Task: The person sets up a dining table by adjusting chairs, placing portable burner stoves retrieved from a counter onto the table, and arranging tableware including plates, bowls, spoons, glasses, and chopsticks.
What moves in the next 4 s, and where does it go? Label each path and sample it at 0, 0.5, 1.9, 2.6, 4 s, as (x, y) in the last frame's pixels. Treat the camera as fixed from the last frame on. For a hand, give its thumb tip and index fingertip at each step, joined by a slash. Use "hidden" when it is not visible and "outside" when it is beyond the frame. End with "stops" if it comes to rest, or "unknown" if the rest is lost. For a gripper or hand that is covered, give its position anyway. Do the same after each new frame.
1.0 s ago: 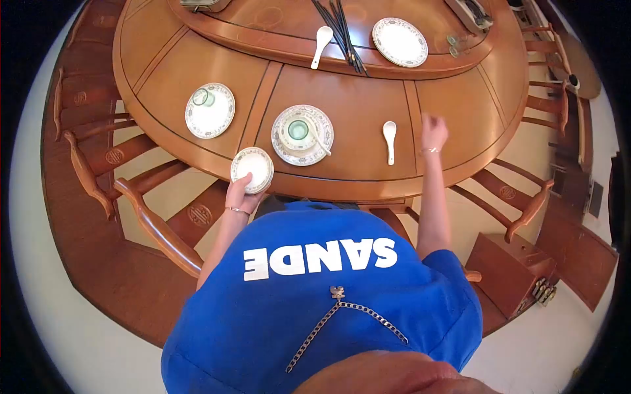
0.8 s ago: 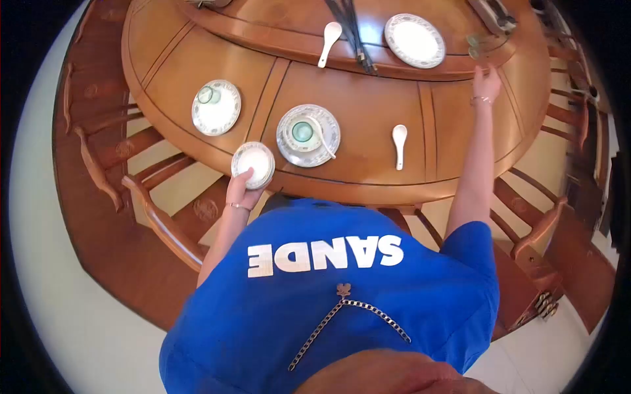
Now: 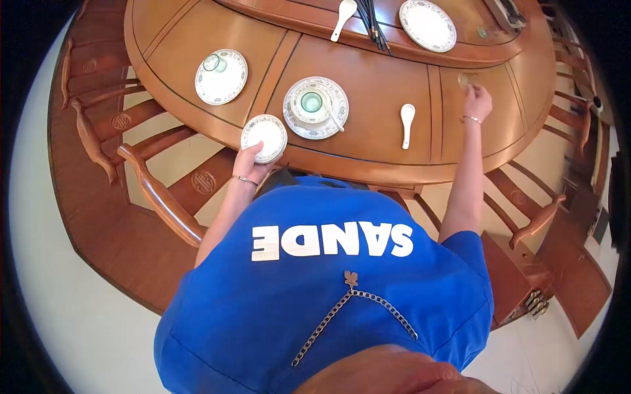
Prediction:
small clear glass: (466, 82) (436, 91) stops
white plate with patterned rim: (428, 26) (428, 26) (491, 84) (472, 136) (472, 136)
stack of small white bowls: (263, 139) (264, 143) (261, 135) (269, 136) (252, 152)
left hand: (263, 143)/(261, 131) (262, 149)/(261, 135) (261, 139)/(260, 129) (269, 140)/(269, 131) (251, 156)/(250, 143)
right hand: (469, 86)/(471, 85) (439, 98)/(442, 96) (489, 108)/(486, 109) (466, 152)/(461, 154) (390, 57)/(392, 62)

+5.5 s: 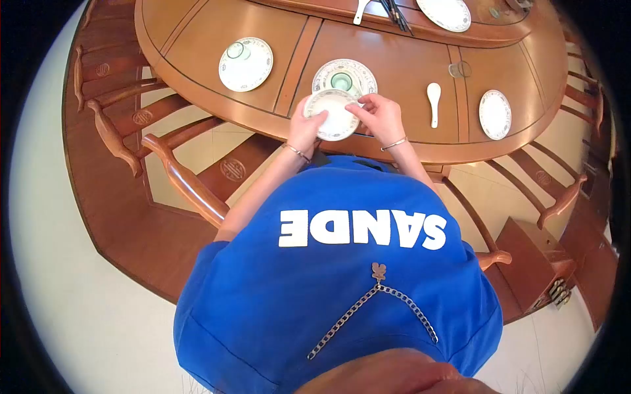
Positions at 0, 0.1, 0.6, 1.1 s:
stack of small white bowls: (331, 115) (344, 116) (373, 113) (381, 109)
small white patterned bowl: hidden hidden (398, 118) (500, 119)
left hand: (327, 112)/(321, 97) (341, 112)/(333, 96) (362, 88)/(380, 95) (365, 82)/(383, 93)
right hand: (352, 108)/(361, 109) (361, 112)/(369, 112) (417, 125)/(419, 124) (498, 130)/(497, 131)

